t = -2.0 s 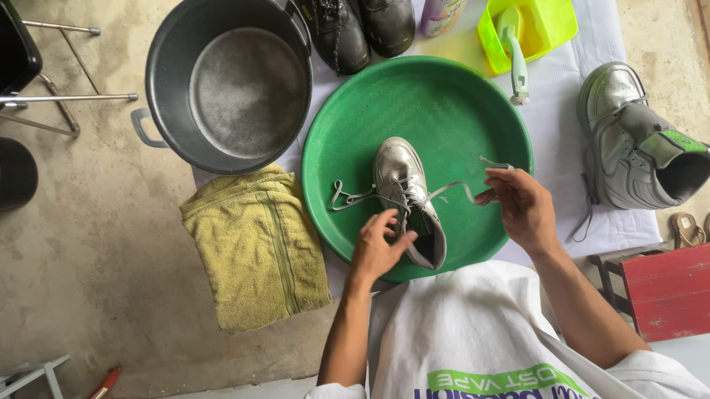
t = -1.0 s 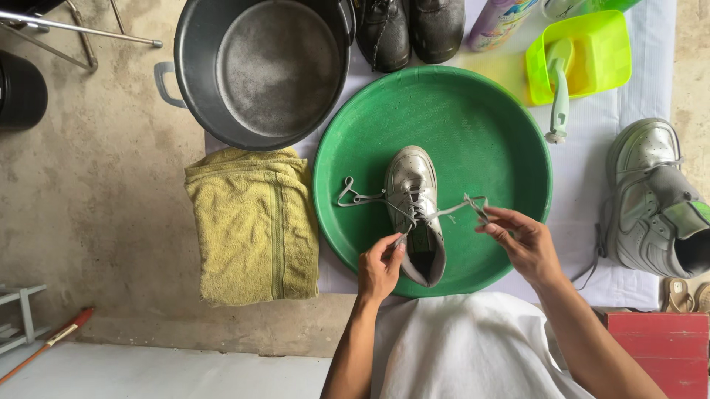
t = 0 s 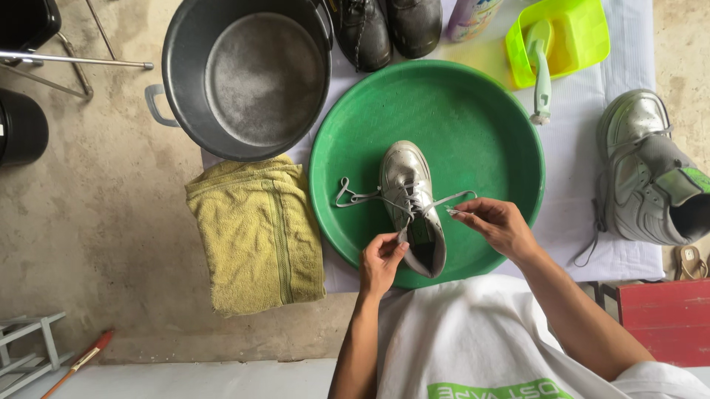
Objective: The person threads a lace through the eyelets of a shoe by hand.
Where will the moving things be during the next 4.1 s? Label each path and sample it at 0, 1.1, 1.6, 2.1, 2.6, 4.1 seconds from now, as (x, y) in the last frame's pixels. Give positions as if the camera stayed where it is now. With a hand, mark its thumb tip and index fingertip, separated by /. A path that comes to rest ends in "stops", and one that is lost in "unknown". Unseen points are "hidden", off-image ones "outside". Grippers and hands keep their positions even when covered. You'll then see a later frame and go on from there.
grey shoelace: (413, 206) (404, 203) (400, 205) (400, 212) (419, 207) (423, 218)
left hand: (406, 244)/(401, 236) (408, 223)/(407, 214) (314, 264)/(312, 243) (309, 232)/(314, 223) (407, 200)/(404, 203) (417, 240)/(419, 237)
right hand: (463, 217)/(456, 212) (416, 222)/(412, 219) (456, 192)/(440, 172) (473, 208)/(454, 190) (492, 210)/(483, 200) (553, 265)/(545, 248)

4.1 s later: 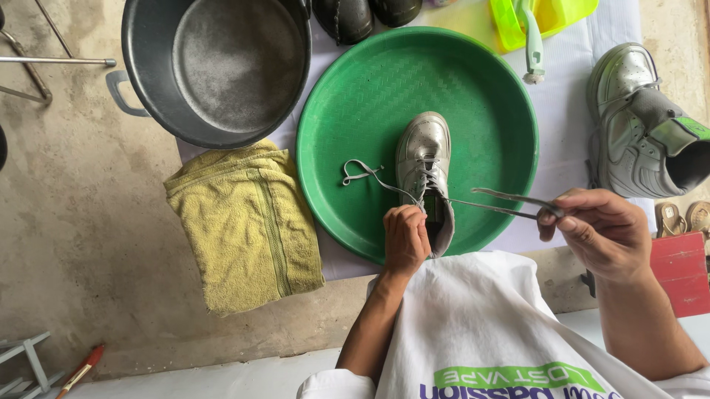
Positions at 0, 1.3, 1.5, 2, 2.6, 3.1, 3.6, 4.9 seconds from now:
left hand: (422, 217)/(424, 213) (419, 211)/(413, 201) (417, 210)/(412, 195) (412, 212)/(408, 195) (410, 212)/(407, 204) (414, 210)/(413, 209) (407, 211)/(407, 211) (410, 189)/(411, 180)
right hand: (568, 225)/(559, 208) (551, 202)/(543, 183) (548, 200)/(540, 180) (545, 199)/(536, 180) (530, 202)/(515, 194) (528, 205)/(516, 201) (527, 200)/(513, 202) (473, 188)/(458, 172)

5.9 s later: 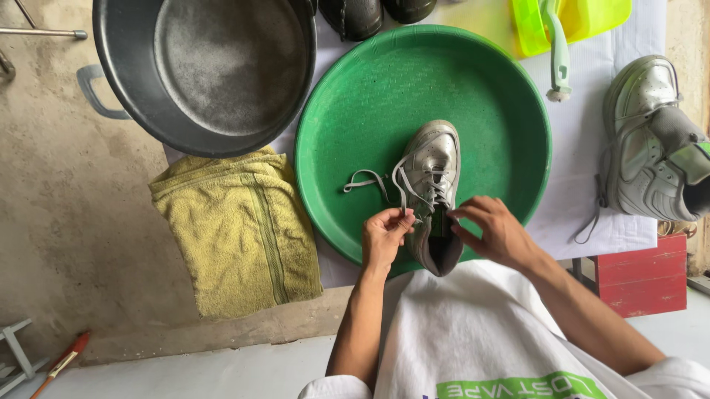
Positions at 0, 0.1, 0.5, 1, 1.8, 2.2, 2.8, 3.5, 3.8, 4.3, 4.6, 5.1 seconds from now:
left hand: (413, 217)/(412, 214) (413, 217)/(411, 215) (414, 215)/(412, 217) (425, 218)/(421, 219) (423, 213)/(423, 217) (422, 213)/(423, 215) (432, 221)/(423, 226) (419, 216)/(415, 212) (422, 213)/(420, 207) stops
right hand: (456, 230)/(450, 212) (451, 238)/(445, 216) (442, 240)/(439, 224) (437, 239)/(435, 223) (426, 227)/(429, 213) (430, 222)/(427, 213) (434, 216)/(444, 223) (435, 233)/(432, 220) stops

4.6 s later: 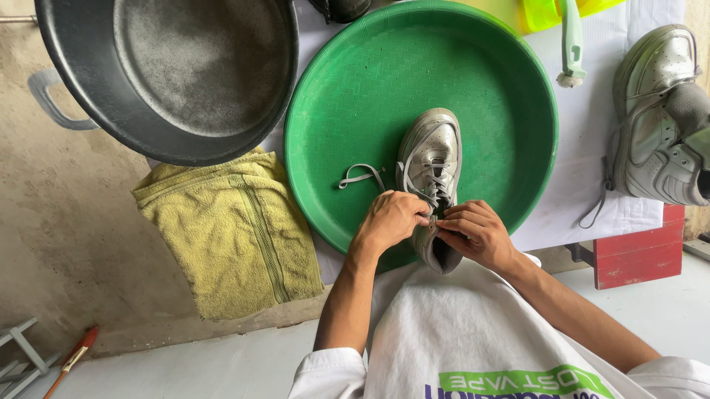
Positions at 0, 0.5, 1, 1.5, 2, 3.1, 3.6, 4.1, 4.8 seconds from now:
silver low-top sneaker: (432, 187) (432, 190) (436, 186) (435, 188) (434, 188) (436, 185) (441, 198) (453, 221) (434, 190)
grey shoelace: (417, 188) (422, 189) (426, 191) (423, 196) (422, 193) (454, 239) (474, 247) (487, 315) (415, 200)
left hand: (429, 218)/(425, 211) (427, 218)/(425, 208) (425, 214)/(425, 204) (423, 213)/(419, 209) (420, 209)/(414, 206) (429, 197)/(416, 191) (465, 234)/(458, 224) (477, 296)/(464, 263) (324, 224)/(317, 219)
right hand: (439, 236)/(440, 223) (440, 233)/(438, 222) (431, 227)/(436, 219) (444, 236)/(451, 232) (436, 226)/(435, 212) outside outside outside (447, 229)/(460, 206)

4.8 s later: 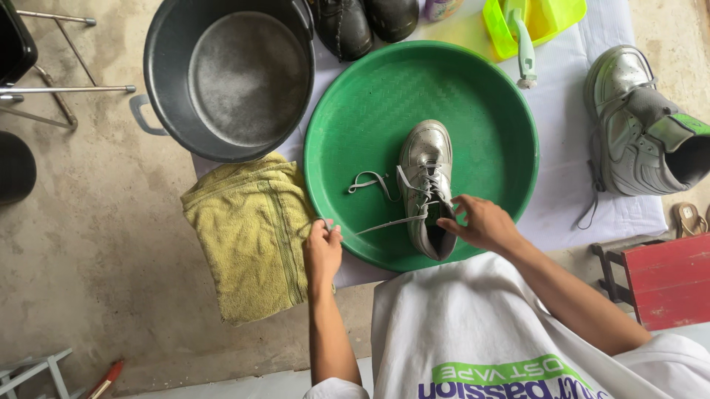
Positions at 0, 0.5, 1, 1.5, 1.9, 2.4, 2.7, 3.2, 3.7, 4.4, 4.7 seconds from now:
silver low-top sneaker: (428, 190) (427, 186) (429, 186) (431, 184) (433, 183) (433, 187) (433, 189) (428, 200) (428, 200) (433, 197) (441, 198)
grey shoelace: (415, 205) (419, 189) (418, 190) (421, 189) (419, 185) (429, 201) (428, 200) (402, 205) (424, 202) (453, 207) (454, 177)
left hand: (335, 227)/(330, 225) (433, 219)/(420, 210) (424, 203)/(418, 207) (420, 207)/(418, 205) (436, 202)/(428, 200) (431, 231)/(427, 229) (393, 236)/(393, 227) (321, 220)/(318, 212) (357, 201)/(353, 195) (447, 209)/(442, 187) (440, 177)/(433, 173)
right hand: (443, 223)/(454, 205) (444, 223)/(449, 207) (443, 223)/(448, 209) (445, 219)/(449, 209) (446, 218)/(450, 207) (445, 221)/(449, 210) (441, 222)/(447, 208) (414, 190)/(419, 184) (437, 165)/(429, 145) (598, 151)/(575, 131) (698, 161)/(696, 132)

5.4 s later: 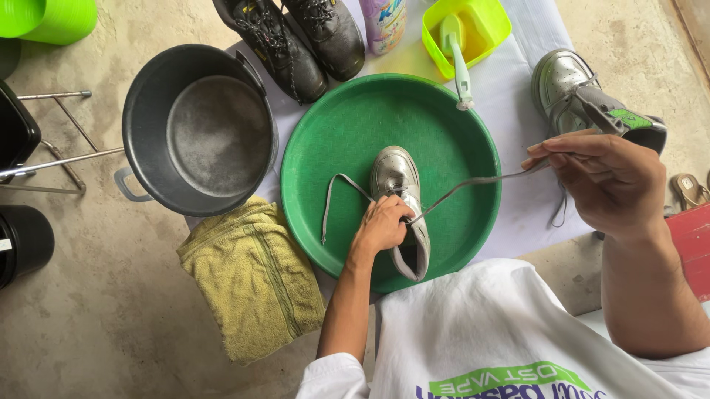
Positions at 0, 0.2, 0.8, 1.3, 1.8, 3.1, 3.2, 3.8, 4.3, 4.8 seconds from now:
grey shoelace: (410, 219) (411, 219) (404, 203) (409, 191) (390, 188) (381, 196) (381, 194) (398, 191) stops
left hand: (406, 224)/(412, 219) (409, 221)/(411, 218) (397, 180)/(394, 174) (406, 192)/(402, 187) (386, 192)/(381, 188) (348, 185)/(342, 182) (351, 182)/(345, 179) (389, 190)/(386, 183) (403, 202)/(401, 196) (403, 205)/(400, 199)
right hand: (559, 154)/(553, 145) (555, 162)/(548, 151) (473, 202)/(469, 178) (413, 209)/(409, 199) (440, 192)/(434, 192) (455, 213)/(457, 212) (454, 217)/(455, 215) (446, 214)/(446, 213) (443, 216)/(440, 214) (439, 213)/(437, 210)

